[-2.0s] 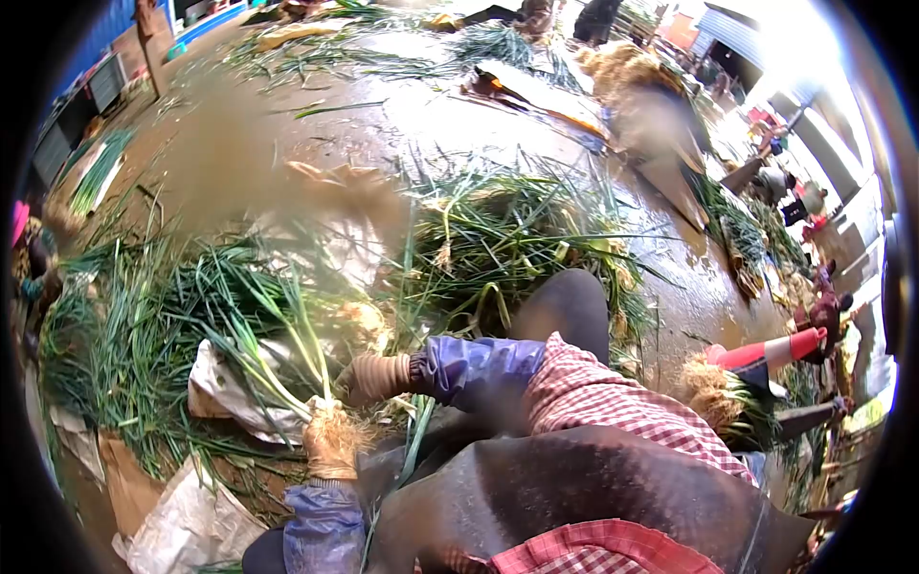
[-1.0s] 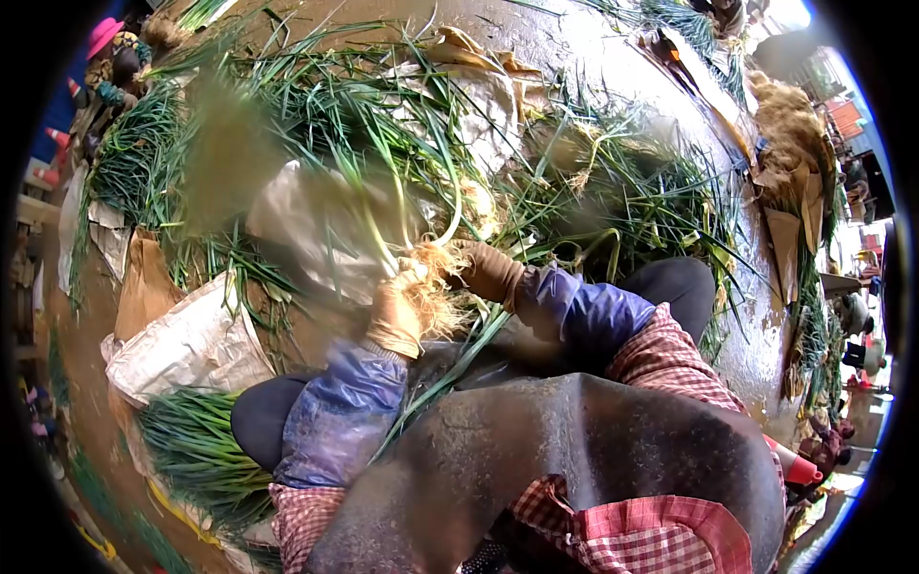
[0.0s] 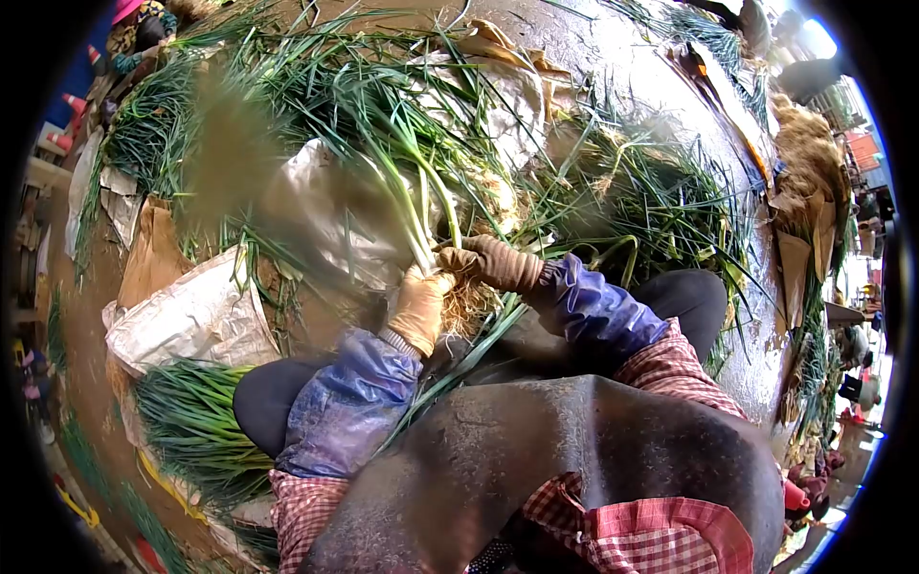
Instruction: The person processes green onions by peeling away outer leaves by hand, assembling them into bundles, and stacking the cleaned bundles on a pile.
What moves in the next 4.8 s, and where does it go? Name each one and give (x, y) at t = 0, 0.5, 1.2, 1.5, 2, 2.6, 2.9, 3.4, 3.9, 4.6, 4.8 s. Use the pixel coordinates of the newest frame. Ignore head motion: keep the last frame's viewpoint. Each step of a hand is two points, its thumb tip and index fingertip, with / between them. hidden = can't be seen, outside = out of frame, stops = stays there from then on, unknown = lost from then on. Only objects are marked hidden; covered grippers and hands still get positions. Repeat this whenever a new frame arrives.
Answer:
bunch of green onions: (412, 198) (402, 194) (354, 203) (359, 209) (366, 206) (374, 210) (416, 207) (376, 191) (377, 212) (392, 213) (393, 210)
left hand: (448, 272)/(450, 259) (420, 267)/(427, 258) (400, 255)/(399, 246) (393, 258)/(394, 250) (399, 257)/(407, 253) (431, 260)/(436, 251) (481, 276)/(480, 273) (461, 272)/(462, 268) (411, 246)/(425, 240) (457, 281)/(449, 265) (310, 317)/(308, 311)
right hand: (444, 255)/(435, 260) (433, 230)/(438, 243) (420, 248)/(429, 245) (424, 215)/(425, 248) (417, 235)/(416, 238) (479, 299)/(482, 294) (450, 180)/(458, 188) (436, 176)/(441, 188) (498, 349)/(482, 343) (443, 269)/(419, 275) (447, 246)/(435, 252)

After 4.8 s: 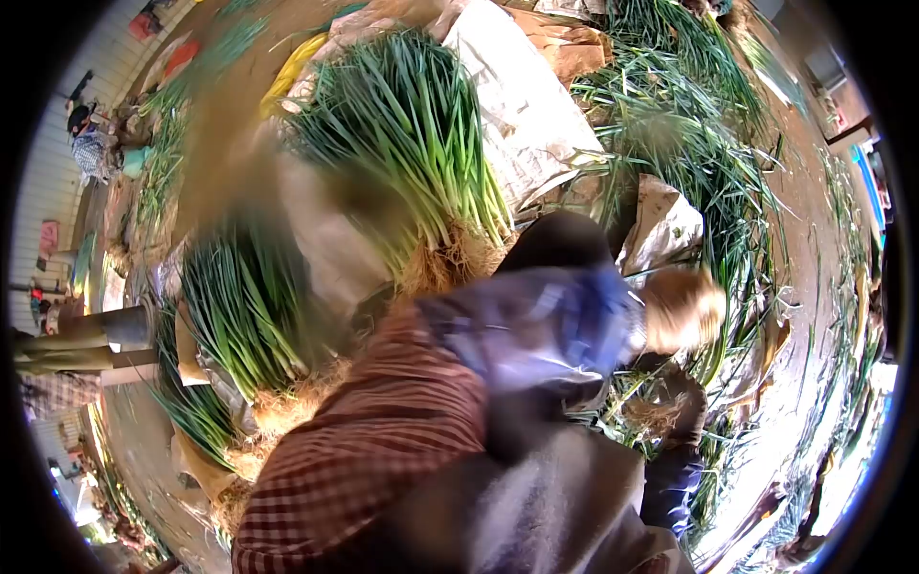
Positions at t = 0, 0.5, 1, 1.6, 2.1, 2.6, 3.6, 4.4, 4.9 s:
bunch of green onions: (712, 333) (698, 332) (693, 332) (692, 335) (729, 337) (738, 307) (726, 291) (706, 283) (714, 300)
left hand: (715, 322)/(708, 314) (411, 220)/(411, 220) (419, 223)/(420, 224) (395, 335)/(399, 333) (689, 366)/(687, 356) (714, 366)/(719, 350) (699, 370)/(703, 349) (689, 358)/(687, 347) (695, 368)/(696, 357)
right hand: (695, 381)/(682, 370) (663, 390)/(651, 384) (660, 388)/(649, 382) (653, 386)/(644, 382) (670, 368)/(683, 351) (705, 380)/(721, 372) (723, 325)/(726, 318) (716, 448)/(720, 448) (702, 372)/(701, 369)

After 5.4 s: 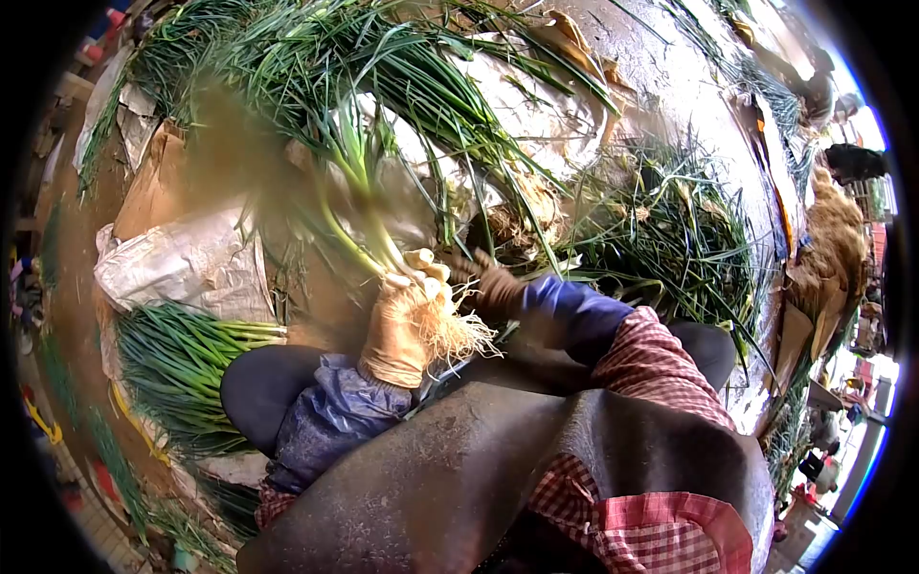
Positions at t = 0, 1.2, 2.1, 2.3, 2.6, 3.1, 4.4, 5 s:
bunch of green onions: (359, 215) (388, 188) (364, 224) (370, 224) (377, 220) (386, 222) (376, 218) (396, 222)
unpeeled green onion: hidden hidden (455, 191) (441, 193) (429, 188) (453, 181) hidden hidden
left hand: (427, 284)/(422, 260) (445, 308)/(437, 268) (433, 298)/(430, 267) (439, 301)/(433, 279) (435, 294)/(429, 281) (437, 289)/(435, 275) (435, 294)/(439, 272) (442, 287)/(456, 276)
right hand: (466, 306)/(445, 283) (591, 278)/(582, 263) (491, 237)/(487, 245) (440, 252)/(442, 258) (422, 279)/(418, 265) (465, 153)/(453, 150) (506, 233)/(505, 249) (516, 285)/(502, 283)

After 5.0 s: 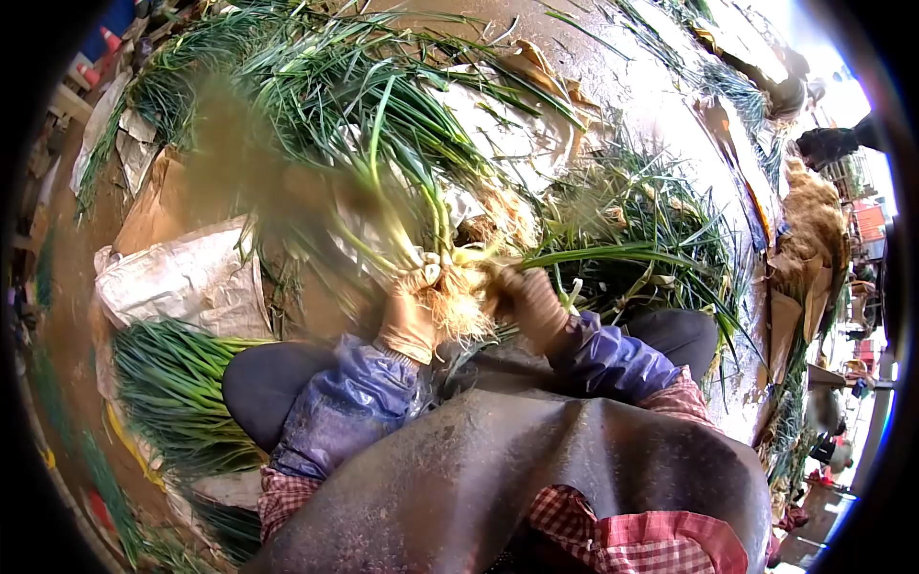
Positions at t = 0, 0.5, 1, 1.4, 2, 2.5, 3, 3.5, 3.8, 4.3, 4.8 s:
bunch of green onions: (391, 215) (398, 217) (389, 216) (404, 218) (423, 218) (423, 225) (428, 223) (425, 221) (422, 220) stops
left hand: (432, 269)/(444, 260) (454, 287)/(452, 274) (443, 279)/(446, 262) (459, 290)/(451, 278) (463, 287)/(463, 281) (468, 293)/(464, 283) (464, 290)/(463, 283) (459, 284)/(457, 271) (464, 291)/(462, 274) (466, 282)/(461, 266) (453, 290)/(447, 278)
right hand: (497, 268)/(484, 270) (451, 232)/(441, 239) (476, 224)/(477, 233) (459, 228)/(454, 210) (496, 199)/(483, 197) (470, 208)/(452, 212) (467, 273)/(467, 288) (511, 329)/(507, 317) (480, 237)/(477, 232) (456, 266)/(461, 268) (467, 237)/(468, 237)

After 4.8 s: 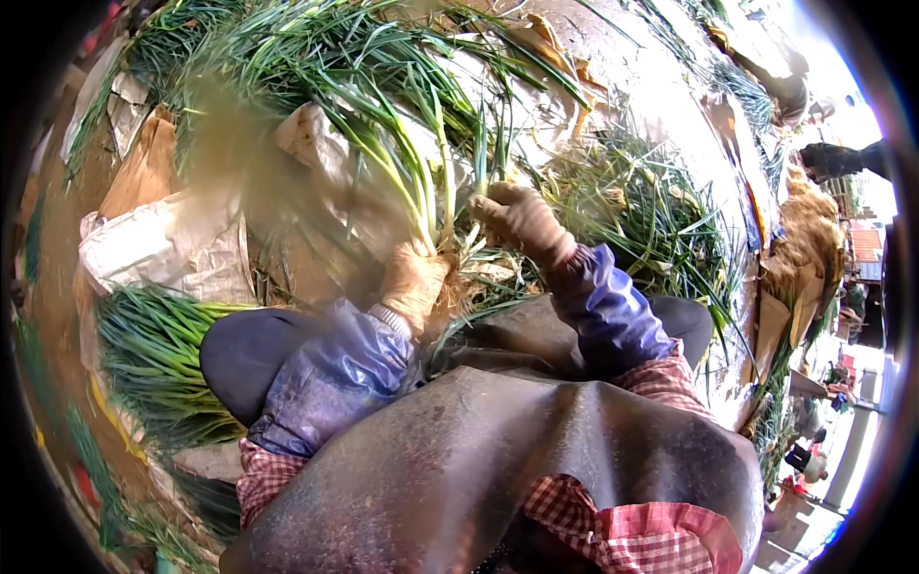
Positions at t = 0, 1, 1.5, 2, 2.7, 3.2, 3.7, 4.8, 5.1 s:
bunch of green onions: (416, 184) (399, 178) (422, 176) (430, 180) (433, 180) (408, 162) (402, 180) (403, 169) (380, 165)
left hand: (449, 259)/(443, 246) (443, 242)/(446, 230) (469, 260)/(465, 242) (450, 250)/(459, 244) (458, 269)/(456, 252) (451, 263)/(449, 239) (437, 259)/(429, 242) (444, 243)/(447, 219) (408, 250)/(424, 220)
right hand: (471, 202)/(470, 203) (505, 212)/(492, 233) (466, 226)/(464, 216) (490, 229)/(480, 181) (527, 137)/(502, 140) (501, 164)/(514, 171) (451, 189)/(452, 194) (511, 183)/(507, 175) (488, 166)/(491, 166)

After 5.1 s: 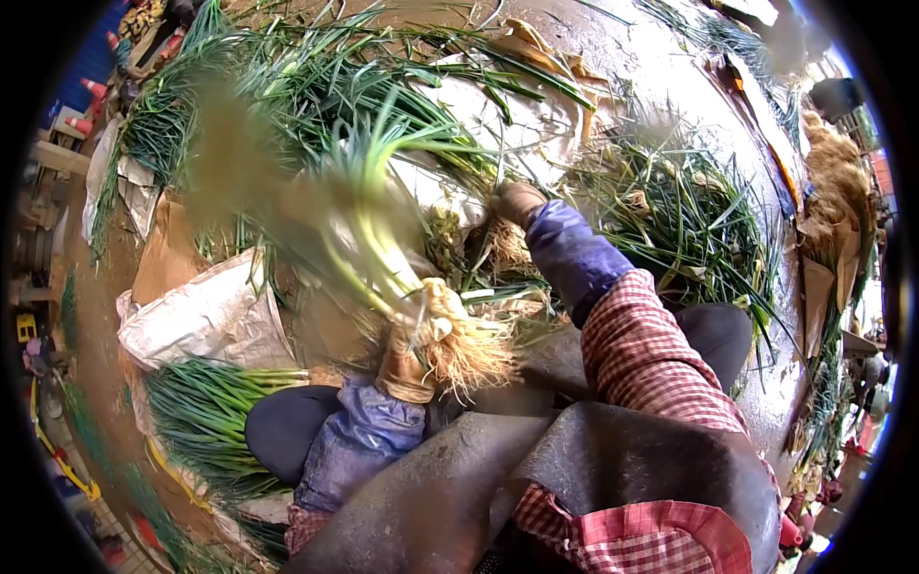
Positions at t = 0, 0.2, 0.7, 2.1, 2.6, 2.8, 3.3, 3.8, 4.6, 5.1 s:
bunch of green onions: (370, 241) (374, 241) (401, 245) (385, 228) (404, 239) (404, 249) (404, 251) (411, 254) stops
left hand: (414, 323)/(427, 287) (424, 301)/(425, 282) (459, 322)/(464, 299) (425, 303)/(447, 294) (448, 323)/(459, 317) (458, 321)/(464, 313) (459, 322)/(455, 309) (463, 314)/(461, 304) (464, 318)/(464, 309) (466, 323)/(465, 306)
right hand: (494, 201)/(498, 198) (504, 196)/(513, 198) (508, 212)/(499, 175) (465, 274)/(452, 258) (458, 263)/(453, 260) (469, 236)/(460, 230) (479, 213)/(491, 201) (467, 213)/(498, 225) (453, 212)/(455, 203) (443, 231)/(446, 236)

